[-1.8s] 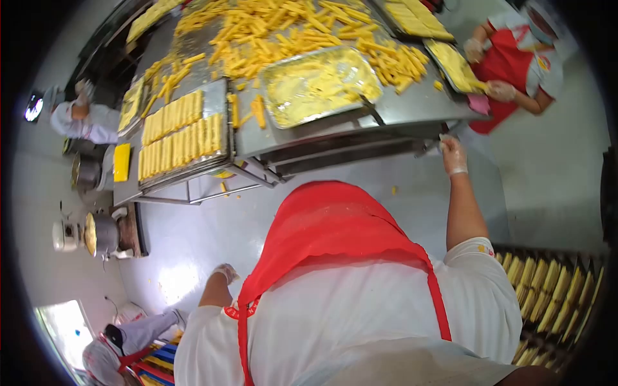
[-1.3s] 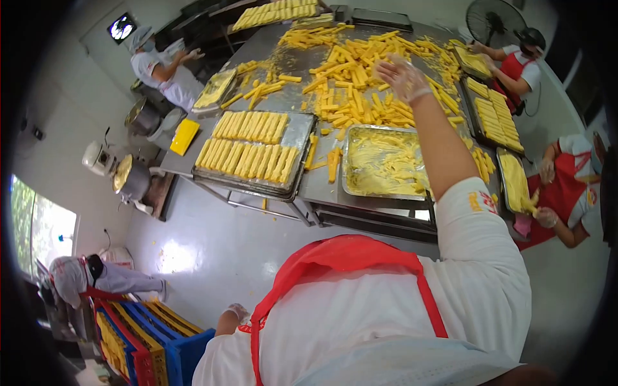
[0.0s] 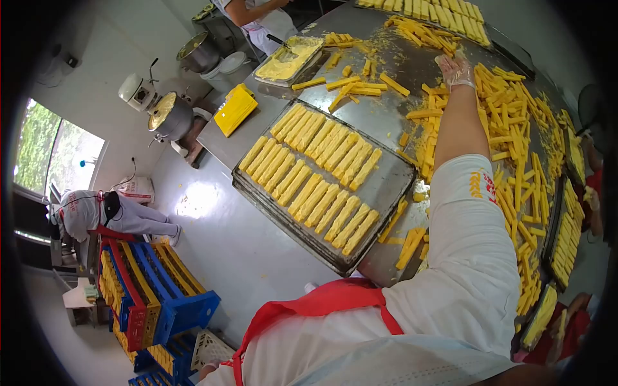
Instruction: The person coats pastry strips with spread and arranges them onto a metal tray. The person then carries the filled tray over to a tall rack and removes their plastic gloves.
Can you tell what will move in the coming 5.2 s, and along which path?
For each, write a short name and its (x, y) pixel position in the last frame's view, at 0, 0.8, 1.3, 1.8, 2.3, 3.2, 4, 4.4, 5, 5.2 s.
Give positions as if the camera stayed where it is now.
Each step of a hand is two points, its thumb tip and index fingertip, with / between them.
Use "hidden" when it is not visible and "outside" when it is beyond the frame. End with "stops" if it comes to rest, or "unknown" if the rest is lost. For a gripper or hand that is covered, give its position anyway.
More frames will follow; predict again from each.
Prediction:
metal tray of coated pastry strips: (425, 13) (446, 19) (537, 224) outside outside outside outside outside stops
left hand: (223, 358)/(223, 355) (212, 357)/(212, 353) (165, 236)/(169, 229) outside outside/(406, 383) (406, 357)/(408, 353) (411, 369)/(412, 365) (419, 350)/(419, 344) (365, 272)/(364, 262) (329, 281)/(330, 273)
right hand: (459, 52)/(456, 57) (459, 40)/(458, 39) (552, 244)/(555, 236) outside outside outside outside (383, 378)/(381, 377) outside outside/(415, 385)

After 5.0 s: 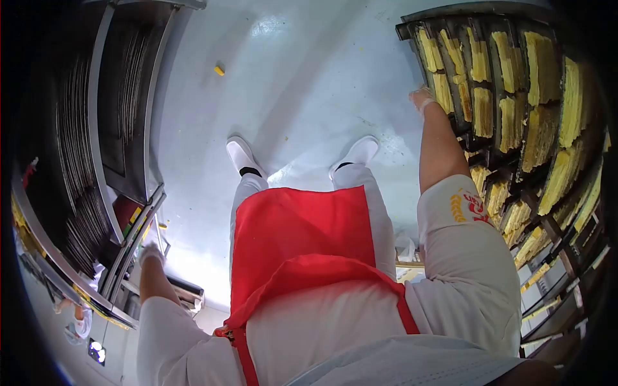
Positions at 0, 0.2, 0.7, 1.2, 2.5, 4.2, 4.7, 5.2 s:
left hand: (158, 249)/(153, 248) (186, 271)/(183, 265) (219, 327)/(216, 320) (232, 334)/(225, 331) (213, 347)/(217, 345) outside outside outside
right hand: (407, 97)/(412, 84) (396, 107)/(398, 93) (442, 161)/(431, 144) unknown

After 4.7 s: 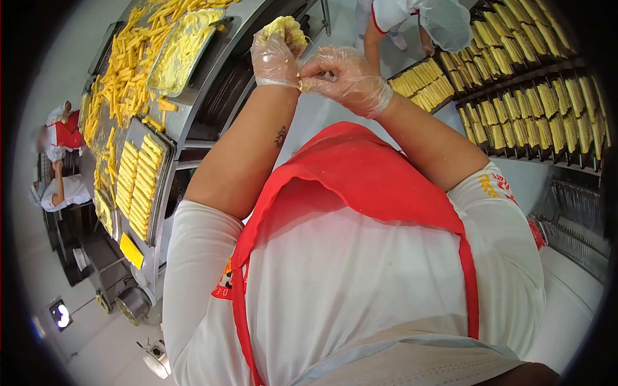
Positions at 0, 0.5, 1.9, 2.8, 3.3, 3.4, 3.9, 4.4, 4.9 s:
clear plastic gloves smeared with spread: hidden hidden (302, 51) (308, 37) (279, 46) (256, 68) (182, 224) (167, 262) (183, 227)
left hand: (278, 29)/(281, 24) (265, 44)/(269, 37) (285, 48)/(292, 46) (325, 68)/(321, 61) (255, 52)/(248, 43) (237, 72)/(230, 66) (177, 235)/(172, 231) (171, 268)/(172, 266) (185, 268)/(184, 266)
right hand: (307, 86)/(306, 79) (284, 97)/(289, 89) (311, 46)/(303, 37) (321, 26)/(312, 25) (263, 39)/(259, 33) (244, 67)/(242, 61) (181, 214)/(177, 216) (163, 245)/(161, 243) (179, 223)/(180, 222)

